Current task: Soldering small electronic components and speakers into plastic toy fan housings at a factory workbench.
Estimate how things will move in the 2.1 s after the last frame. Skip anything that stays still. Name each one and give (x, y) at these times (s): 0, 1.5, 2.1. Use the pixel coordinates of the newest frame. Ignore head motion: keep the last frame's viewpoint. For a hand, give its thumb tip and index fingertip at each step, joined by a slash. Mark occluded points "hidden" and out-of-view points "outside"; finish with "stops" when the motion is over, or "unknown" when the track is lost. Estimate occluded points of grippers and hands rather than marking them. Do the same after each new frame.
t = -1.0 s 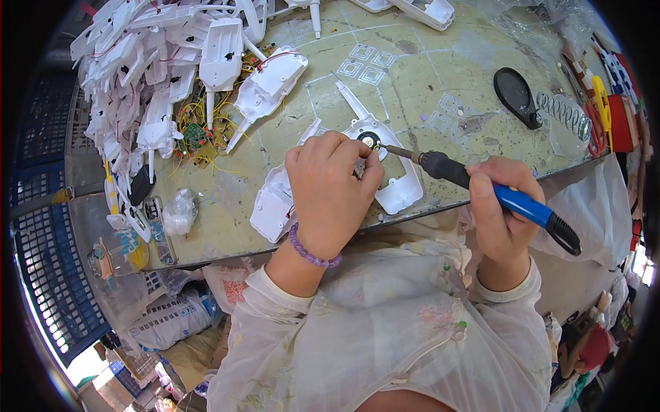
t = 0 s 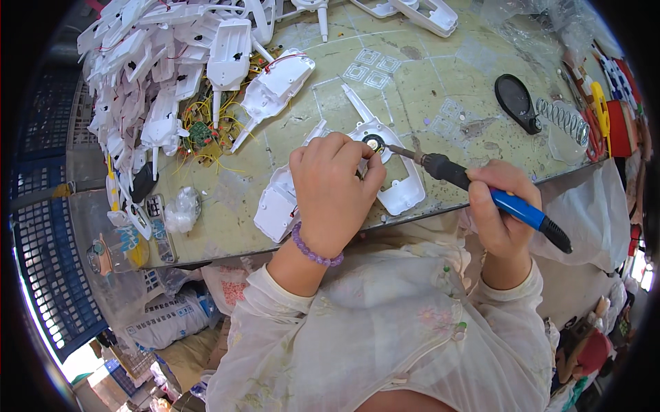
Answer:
blue and black soldering iron: (477, 186) (482, 213) (472, 235)
left hand: (373, 158)/(366, 161) (415, 246)/(426, 243) (441, 270)/(468, 263)
right hand: (466, 186)/(473, 178) (468, 223)/(496, 204) (458, 242)/(481, 227)

